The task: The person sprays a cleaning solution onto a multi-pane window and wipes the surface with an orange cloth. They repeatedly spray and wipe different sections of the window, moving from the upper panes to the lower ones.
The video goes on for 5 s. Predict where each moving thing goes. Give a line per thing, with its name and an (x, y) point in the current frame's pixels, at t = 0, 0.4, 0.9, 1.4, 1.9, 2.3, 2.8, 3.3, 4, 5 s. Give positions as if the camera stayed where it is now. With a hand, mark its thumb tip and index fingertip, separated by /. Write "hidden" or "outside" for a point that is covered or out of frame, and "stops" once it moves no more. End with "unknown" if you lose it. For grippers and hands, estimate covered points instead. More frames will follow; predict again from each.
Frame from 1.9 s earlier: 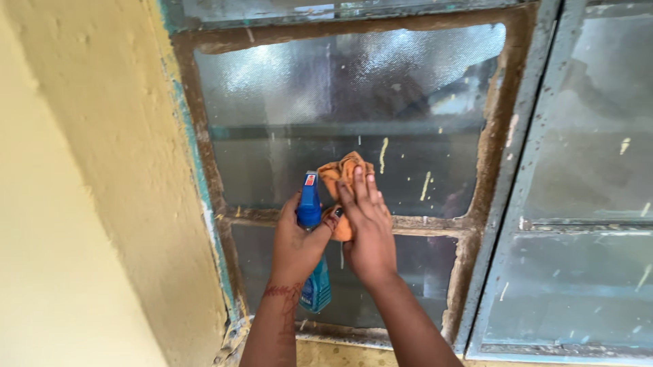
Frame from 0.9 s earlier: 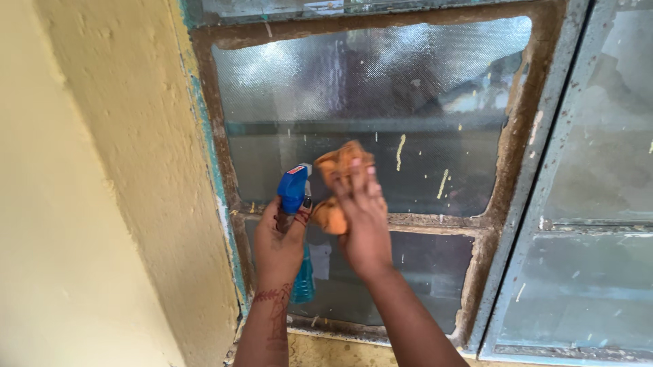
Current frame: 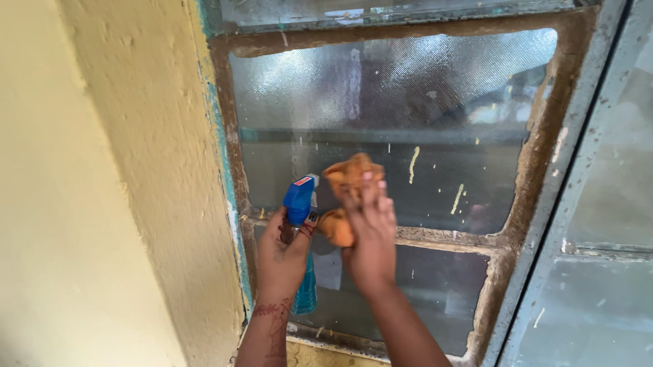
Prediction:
blue spray bottle: (301, 245) (316, 246) (327, 254) (284, 242) (227, 233) (218, 234) (234, 237) (243, 227) (192, 220) (243, 235)
orange cloth: (351, 197) (320, 197) (440, 159) (422, 109) (288, 77) (229, 101) (445, 78) (303, 100) (194, 113) (333, 188)
left hand: (311, 219)/(304, 202) (324, 220)/(314, 202) (336, 224)/(326, 208) (293, 213)/(279, 197) (232, 205)/(225, 186) (224, 208)/(218, 189) (241, 211)/(233, 194) (250, 200)/(246, 184) (196, 187)/(197, 177) (253, 212)/(247, 193)
right hand: (349, 232)/(343, 185) (336, 234)/(318, 194) (433, 199)/(451, 135) (405, 154)/(428, 85) (295, 123)/(288, 55) (256, 144)/(222, 81) (436, 114)/(469, 49) (299, 149)/(306, 76) (210, 151)/(187, 99) (340, 225)/(339, 173)

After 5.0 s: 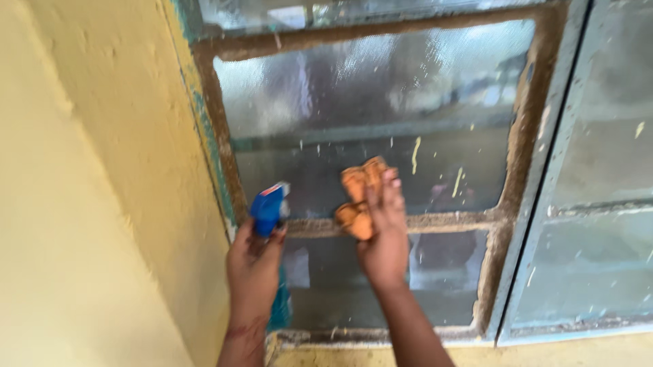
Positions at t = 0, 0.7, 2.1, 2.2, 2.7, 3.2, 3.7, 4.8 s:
blue spray bottle: (273, 257) (281, 262) (315, 250) (326, 234) (344, 225) (350, 233) (380, 236) (356, 259)
orange cloth: (362, 197) (301, 221) (339, 207) (356, 189) (465, 158) (421, 167) (470, 186) (439, 169)
left hand: (281, 232)/(269, 213) (286, 239)/(274, 216) (320, 226)/(306, 208) (333, 213)/(320, 197) (353, 199)/(339, 181) (360, 207)/(346, 190) (388, 214)/(371, 191) (361, 236)/(340, 212)
right hand: (371, 232)/(369, 181) (319, 254)/(294, 212) (355, 239)/(338, 192) (371, 225)/(359, 175) (446, 185)/(479, 136) (428, 205)/(434, 143) (463, 221)/(482, 164) (431, 204)/(448, 152)

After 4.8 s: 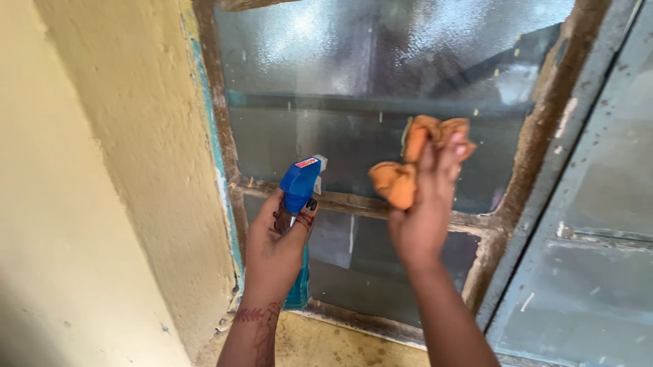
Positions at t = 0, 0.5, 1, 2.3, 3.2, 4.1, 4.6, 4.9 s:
blue spray bottle: (298, 233) (257, 209) (211, 205) (304, 230) (380, 278) (375, 277) (365, 273) (358, 265)
orange cloth: (418, 160) (341, 163) (278, 160) (377, 193) (477, 225) (440, 217) (451, 219) (435, 227)
left hand: (308, 211)/(297, 182) (268, 184)/(264, 165) (221, 181)/(221, 160) (322, 209)/(327, 186) (400, 257)/(396, 219) (393, 257)/(393, 229) (388, 264)/(391, 237) (377, 256)/(386, 214)
right hand: (405, 198)/(428, 141) (347, 203)/(349, 143) (280, 197)/(282, 140) (382, 229)/(385, 174) (468, 263)/(497, 208) (442, 269)/(457, 201) (442, 258)/(470, 197) (428, 272)/(459, 209)

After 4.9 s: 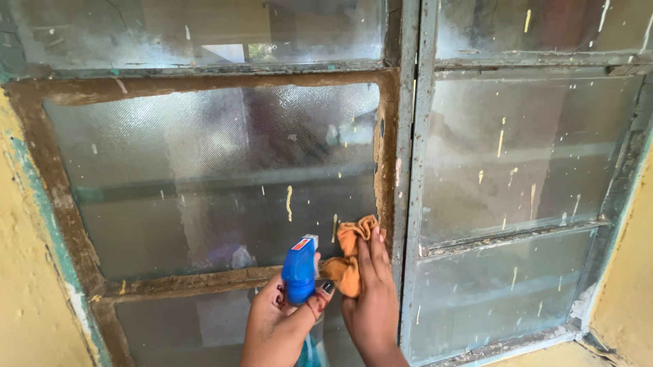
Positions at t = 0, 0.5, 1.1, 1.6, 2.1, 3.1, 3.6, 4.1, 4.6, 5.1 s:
blue spray bottle: (306, 311) (299, 303) (305, 302) (313, 301) (362, 282) (545, 169) (545, 177) (512, 199) (449, 207) (448, 203)
orange cloth: (352, 255) (348, 252) (346, 236) (346, 249) (397, 198) (556, 108) (549, 116) (523, 130) (544, 106) (509, 136)
left hand: (319, 296)/(313, 258) (315, 287)/(313, 257) (326, 281)/(326, 265) (336, 280)/(333, 264) (379, 255)/(378, 242) (579, 123)/(562, 112) (568, 130)/(551, 130) (525, 167)/(512, 155) (466, 194)/(452, 171) (468, 198)/(445, 173)
right hand: (357, 292)/(364, 236) (358, 288)/(361, 233) (352, 265)/(358, 215) (341, 280)/(353, 233) (385, 234)/(407, 180) (530, 144)/(552, 103) (536, 153)/(548, 115) (519, 167)/(536, 109) (532, 145)/(557, 83) (505, 166)/(515, 120)

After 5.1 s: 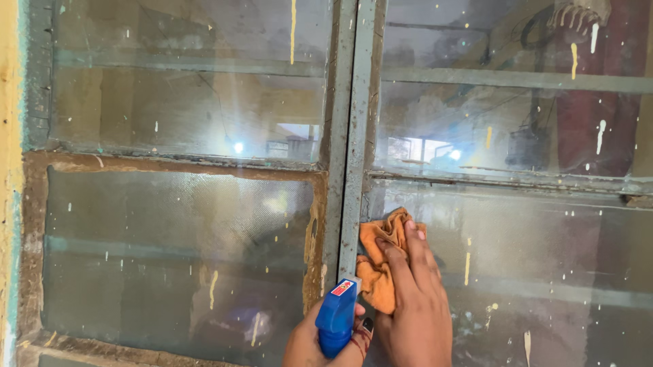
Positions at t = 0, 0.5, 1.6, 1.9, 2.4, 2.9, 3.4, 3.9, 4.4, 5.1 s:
blue spray bottle: (336, 328) (371, 292) (350, 331) (348, 341) (338, 343) (378, 343) (428, 337) (409, 342) (364, 324) (379, 307)
orange cloth: (386, 258) (451, 258) (532, 243) (494, 224) (404, 222) (520, 227) (607, 228) (544, 234) (446, 237) (518, 231)
left hand: (359, 329)/(347, 291) (394, 278)/(383, 267) (373, 296)/(369, 283) (371, 303)/(363, 292) (330, 307)/(344, 299) (413, 331)/(396, 307) (461, 340)/(448, 315) (431, 335)/(417, 313) (353, 311)/(372, 304) (384, 294)/(401, 307)
right hand: (386, 296)/(385, 241) (454, 295)/(455, 236) (527, 279)/(548, 223) (488, 263)/(503, 205) (416, 260)/(407, 200) (532, 264)/(530, 206) (615, 265)/(616, 210) (521, 264)/(553, 218) (441, 275)/(449, 222) (510, 252)/(525, 217)

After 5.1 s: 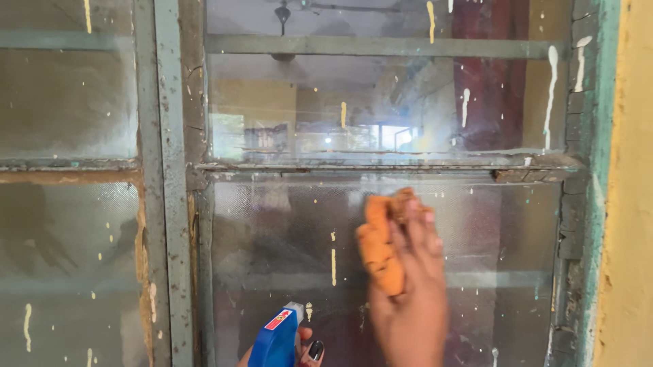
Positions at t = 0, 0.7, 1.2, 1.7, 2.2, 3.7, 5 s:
blue spray bottle: (276, 338) (321, 328) (364, 320) (374, 321) (374, 328) outside (226, 356)
orange cloth: (388, 239) (451, 248) (557, 216) (551, 207) (554, 213) (504, 235) (318, 254)
left hand: (279, 322)/(304, 333) (332, 304)/(345, 322) (370, 303)/(388, 321) (384, 306)/(399, 320) (384, 310)/(400, 321) (351, 354)/(350, 355) (242, 333)/(258, 347)
right hand: (382, 266)/(393, 220) (442, 270)/(459, 217) (551, 241)/(568, 195) (548, 230)/(563, 190) (548, 239)/(564, 195) (490, 258)/(504, 213) (319, 288)/(327, 231)

